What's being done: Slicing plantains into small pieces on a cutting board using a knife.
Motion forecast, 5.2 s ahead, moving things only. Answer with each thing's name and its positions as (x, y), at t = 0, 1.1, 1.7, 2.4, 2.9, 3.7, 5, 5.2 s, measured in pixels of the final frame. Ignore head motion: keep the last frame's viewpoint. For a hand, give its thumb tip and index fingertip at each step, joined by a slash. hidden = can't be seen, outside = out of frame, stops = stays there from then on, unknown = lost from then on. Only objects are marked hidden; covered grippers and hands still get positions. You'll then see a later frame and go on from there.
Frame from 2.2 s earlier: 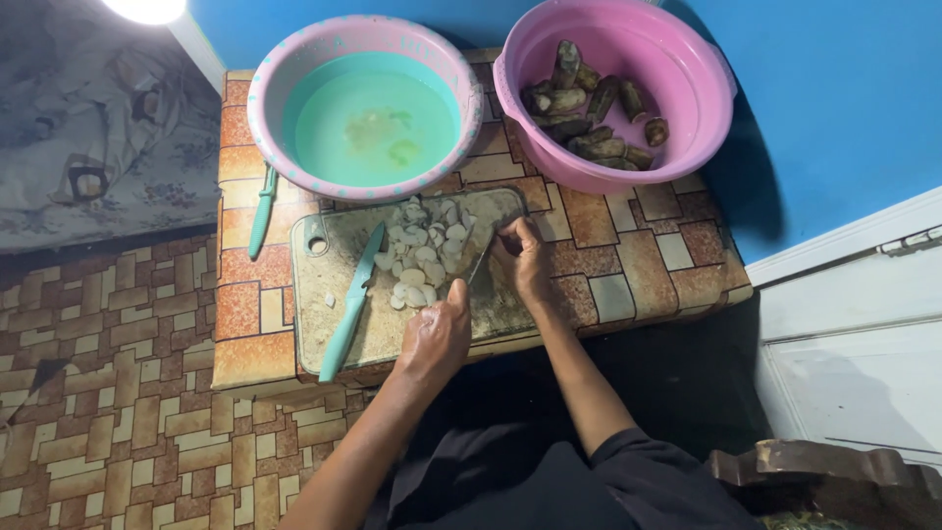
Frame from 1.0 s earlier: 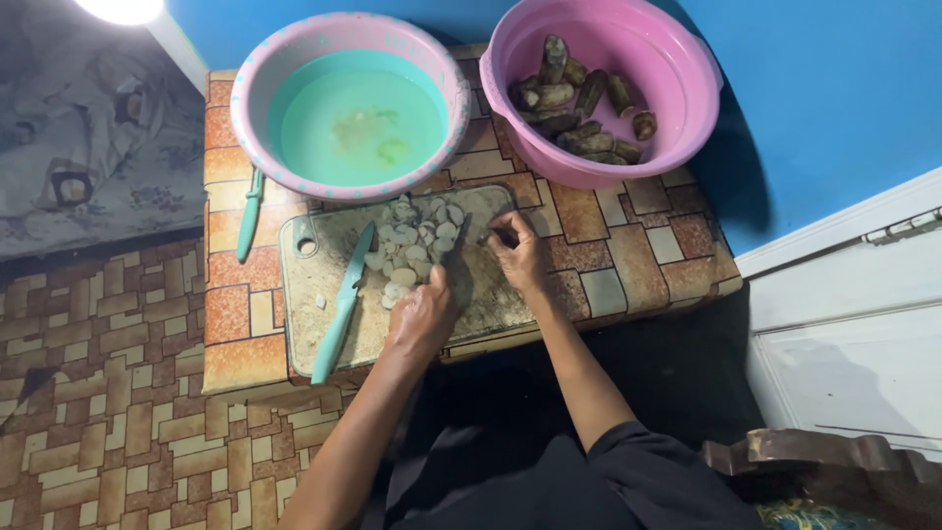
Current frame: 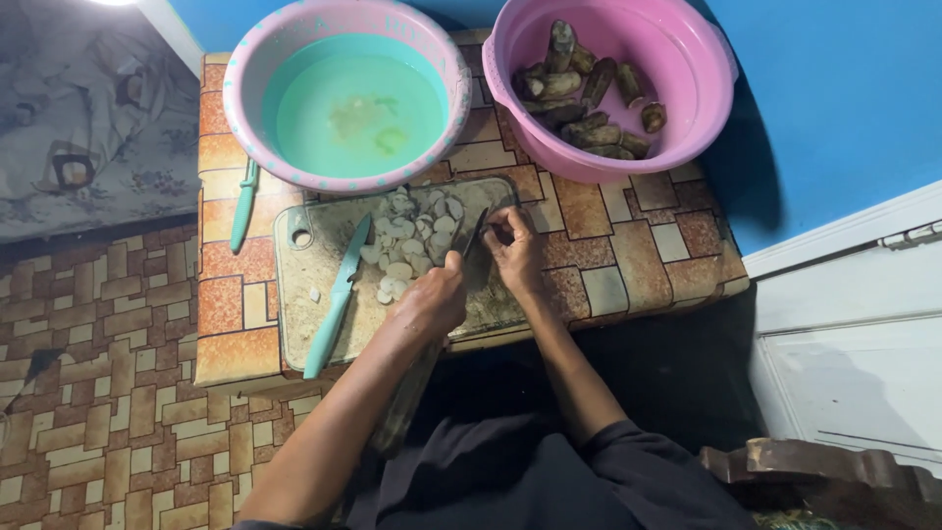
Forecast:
long dark-bladed knife: (471, 241) (469, 262) (472, 253) (482, 232) (486, 226) (478, 233) (456, 266) (457, 263)
left hand: (452, 302)/(449, 274) (449, 319)/(446, 282) (452, 305)/(448, 269) (473, 279)/(462, 266) (473, 265)/(468, 261) (464, 277)/(462, 266) (445, 325)/(444, 307) (445, 320)/(444, 305)
right hand: (483, 228)/(490, 221) (485, 237)/(493, 229) (486, 236)/(492, 228) (488, 231)/(494, 224) (491, 228)/(495, 220) (491, 227)/(496, 209) (481, 250)/(486, 235) (489, 239)/(494, 229)

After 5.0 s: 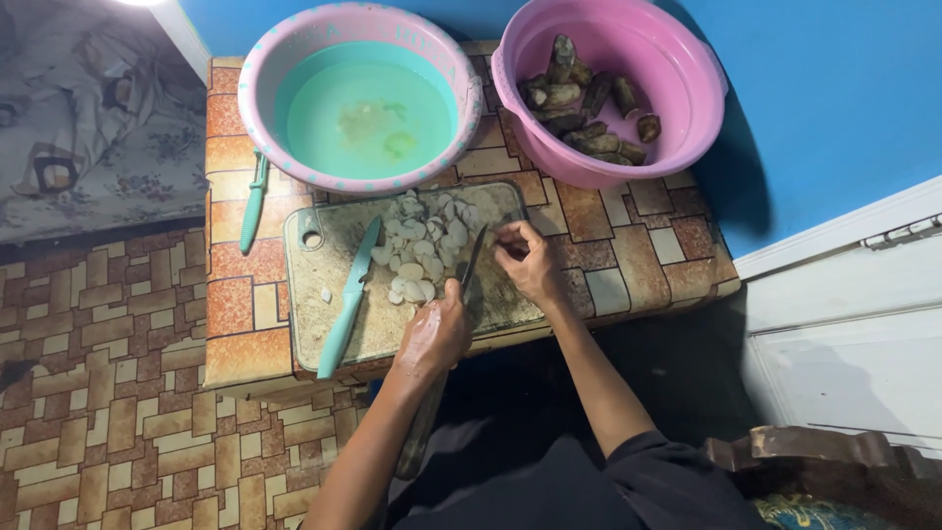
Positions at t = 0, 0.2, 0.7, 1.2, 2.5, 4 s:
long dark-bladed knife: (469, 265) (471, 262) (470, 257) (484, 245) (498, 230) (488, 237)
short plantain piece: (506, 241) (509, 237) (504, 237) (514, 224) (516, 217) (510, 215)
left hand: (460, 323)/(457, 305) (460, 318)/(457, 303) (463, 321)/(459, 306) (470, 307)/(462, 273) (489, 274)/(484, 267) (476, 285)/(467, 256)
right hand: (491, 250)/(497, 236) (500, 240)/(505, 231) (496, 241)/(500, 230) (501, 222)/(508, 216) (504, 208)/(507, 207) (503, 213)/(506, 207)

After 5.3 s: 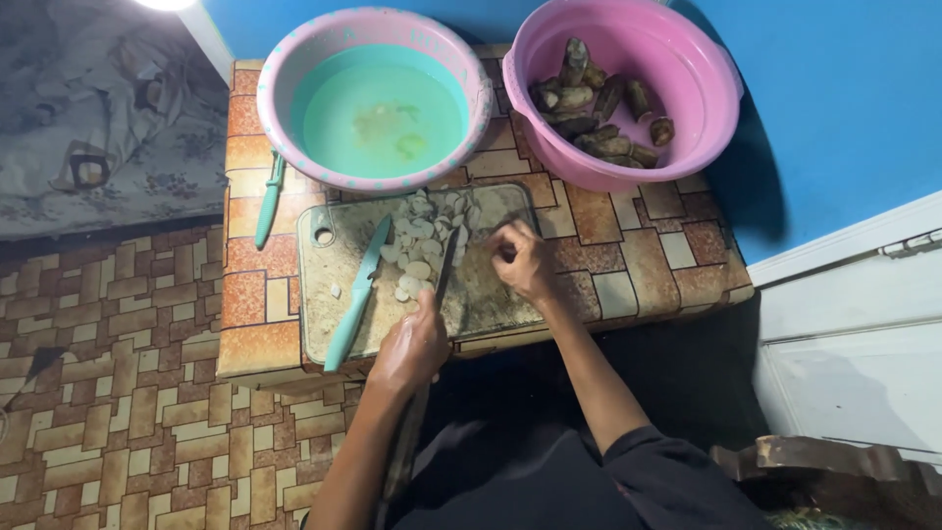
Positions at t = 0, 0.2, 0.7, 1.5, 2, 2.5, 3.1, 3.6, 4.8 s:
long dark-bladed knife: (445, 271) (441, 273) (453, 274) (479, 269) (491, 256) (469, 265) (474, 270) (479, 271) (489, 262)
left hand: (439, 332)/(435, 319) (434, 330)/(429, 328) (445, 331)/(441, 325) (460, 333)/(454, 293) (478, 307)/(468, 276) (458, 326)/(452, 301) (463, 331)/(461, 314) (468, 330)/(466, 313) (478, 313)/(470, 290)
right hand: (492, 253)/(489, 246) (496, 252)/(496, 237) (492, 249)/(492, 236) (499, 244)/(499, 246) (511, 238)/(508, 238) (509, 247)/(503, 241) (500, 244)/(499, 234) (503, 242)/(504, 236) (507, 240)/(509, 233)

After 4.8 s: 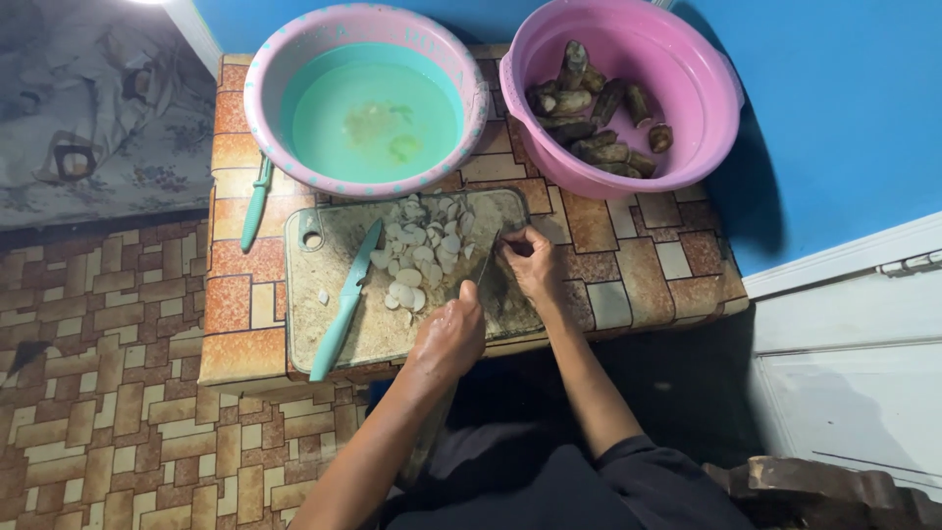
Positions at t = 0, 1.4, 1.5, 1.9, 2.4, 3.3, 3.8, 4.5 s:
long dark-bladed knife: (484, 268) (425, 281) (427, 292) (420, 295) (432, 288) (443, 265) (466, 265) (469, 256)
brownish plantain chunk: (637, 103) (637, 103) (637, 103) (637, 103) (639, 99) (491, 243) stops
left hand: (472, 321)/(464, 297) (412, 339)/(414, 303) (415, 340)/(420, 310) (412, 349)/(412, 322) (423, 338)/(417, 314) (432, 330)/(428, 313) (448, 332)/(442, 292) (460, 308)/(455, 286)
right hand: (503, 246)/(506, 240) (485, 270)/(439, 245) (449, 268)/(431, 270) (534, 138)/(524, 136) (635, 109)/(639, 86) (489, 250)/(488, 236) (489, 247)/(499, 236) (481, 248)/(497, 242)

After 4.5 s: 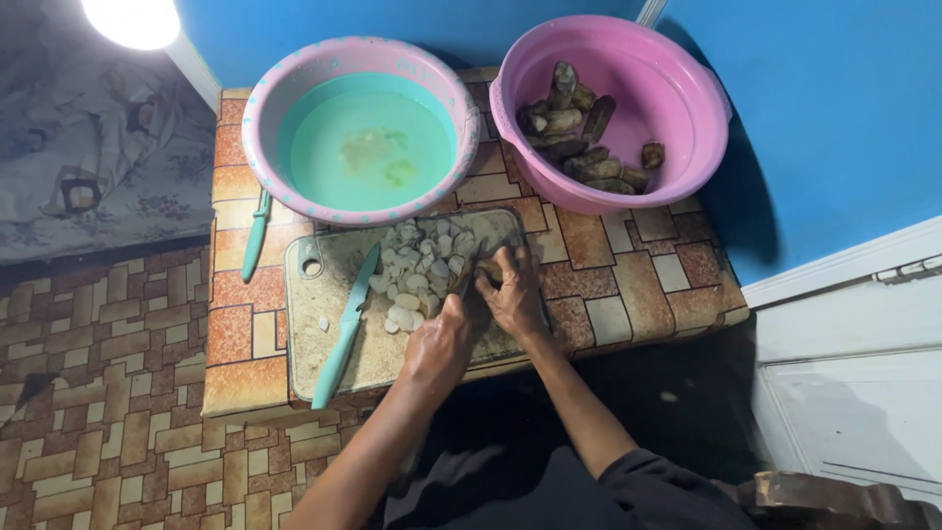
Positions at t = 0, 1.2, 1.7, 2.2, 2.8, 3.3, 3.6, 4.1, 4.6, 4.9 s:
left hand: (461, 332)/(454, 311) (447, 334)/(447, 328) (452, 344)/(445, 326) (459, 343)/(450, 318) (454, 345)/(449, 330) (463, 338)/(455, 321) (461, 321)/(457, 311) (445, 351)/(445, 342) (455, 324)/(451, 298) (441, 319)/(444, 312)

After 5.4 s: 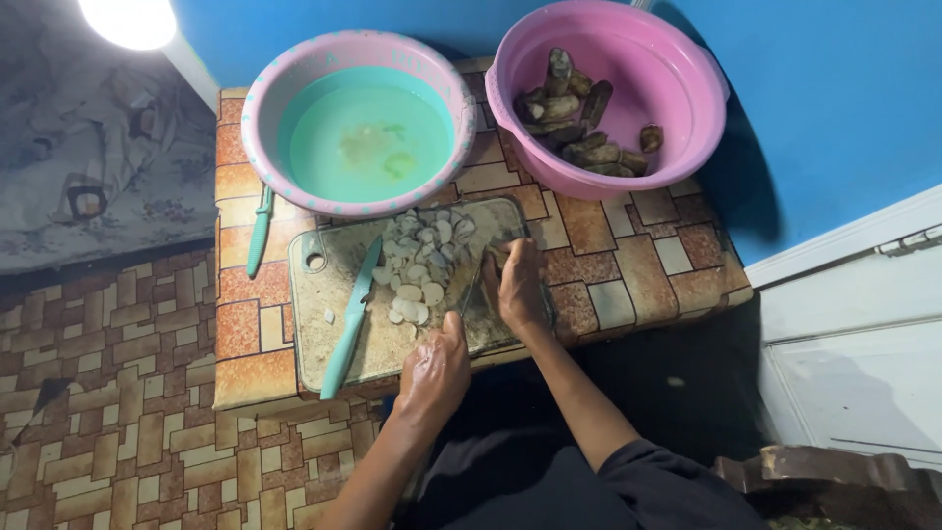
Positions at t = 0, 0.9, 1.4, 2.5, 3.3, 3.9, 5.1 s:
long dark-bladed knife: (468, 289) (466, 285) (467, 276) (467, 289) (458, 270) (470, 281) (473, 288)
left hand: (451, 349)/(448, 330) (444, 339)/(444, 327) (447, 330)/(448, 299) (454, 354)/(454, 335) (446, 325)/(439, 293) (448, 335)/(449, 320) (464, 350)/(458, 334)

